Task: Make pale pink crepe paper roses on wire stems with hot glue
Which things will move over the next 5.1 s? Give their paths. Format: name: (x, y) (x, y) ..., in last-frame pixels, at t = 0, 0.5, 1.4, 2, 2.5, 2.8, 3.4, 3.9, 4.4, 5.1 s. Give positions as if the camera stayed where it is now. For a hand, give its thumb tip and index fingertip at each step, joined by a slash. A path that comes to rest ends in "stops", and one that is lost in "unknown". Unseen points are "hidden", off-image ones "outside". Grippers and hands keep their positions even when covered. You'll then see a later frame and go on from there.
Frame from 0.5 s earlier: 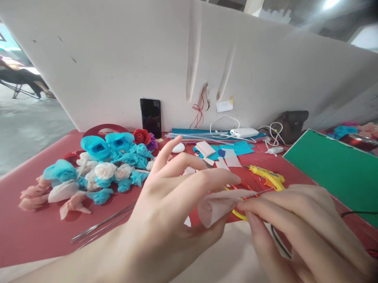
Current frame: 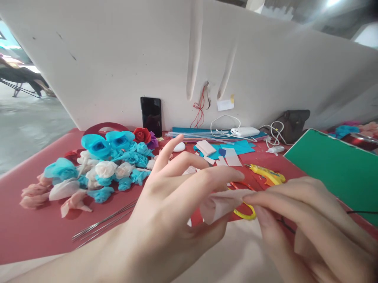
pale pink crepe paper rosebud: (221, 204) (226, 187) (225, 170) (227, 183) (224, 184) (225, 186) (220, 202) (217, 207) (214, 208) (218, 209)
left hand: (212, 195)/(238, 182) (211, 192)/(236, 176) (227, 190)/(229, 172) (241, 202)/(237, 199) (241, 208)/(242, 202) (240, 204)/(245, 208) (237, 219)/(253, 226) (228, 220)/(237, 222) (212, 209)/(231, 210) (226, 215)/(232, 216)
right hand: (262, 211)/(250, 205) (252, 207)/(240, 204) (256, 198)/(254, 177) (227, 209)/(225, 216) (233, 201)/(233, 224) (235, 204)/(237, 225) (236, 212)/(229, 222) (234, 220)/(233, 232) (229, 215)/(232, 225) (234, 216)/(241, 233)

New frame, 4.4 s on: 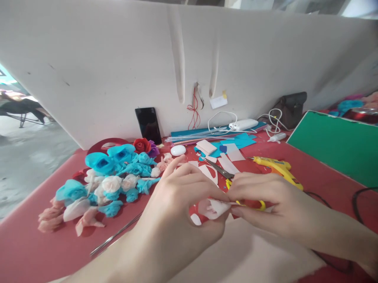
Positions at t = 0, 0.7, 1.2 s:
left hand: (214, 209)/(232, 208) (230, 213)/(236, 213) (230, 211)/(236, 218)
right hand: (232, 213)/(237, 222) (238, 213)/(247, 229) (241, 212)/(251, 229)

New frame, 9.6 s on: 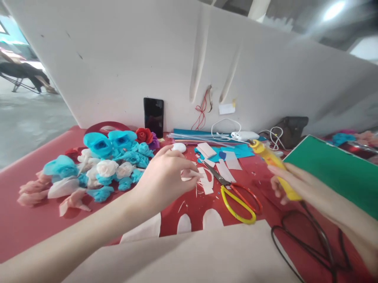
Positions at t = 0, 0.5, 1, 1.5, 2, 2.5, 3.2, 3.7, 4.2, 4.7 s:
yellow hot glue gun: (275, 165) (269, 183) stops
pale pink crepe paper rosebud: (188, 176) (202, 182) (222, 202) (222, 204) (219, 202) (220, 202) (223, 204) (227, 208) stops
left hand: (200, 175)/(205, 179) (214, 187)/(222, 189) (219, 206)/(241, 209) (226, 210)/(237, 208) (226, 210)/(235, 206) (232, 210)/(237, 208) (239, 218)/(244, 204) (245, 219)/(249, 206) (238, 220)/(249, 211) (236, 215)/(246, 212)
right hand: (270, 166)/(270, 176) (276, 171)/(274, 171) (242, 206)/(243, 204) (244, 208)/(243, 210) (244, 210)/(243, 206) (251, 220)/(245, 207) (252, 222)/(246, 204) unknown

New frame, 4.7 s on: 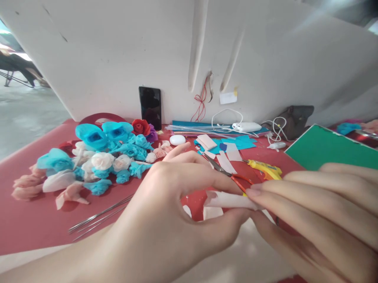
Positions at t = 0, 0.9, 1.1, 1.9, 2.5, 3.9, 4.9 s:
pale pink crepe paper rosebud: (229, 200) (229, 192) (229, 195) (245, 200) (254, 206) (233, 191) (237, 193)
left hand: (238, 208)/(250, 204) (231, 203)/(248, 198) (231, 203)/(247, 201) (241, 196)/(249, 192) (228, 201)/(253, 186) (216, 209)/(219, 213) (212, 213)/(221, 212)
right hand: (263, 211)/(256, 201) (258, 203)/(260, 193) (259, 201)/(256, 200) (237, 193)/(234, 187) (235, 189)/(228, 189) (235, 209)/(229, 210) (242, 211)/(236, 211)

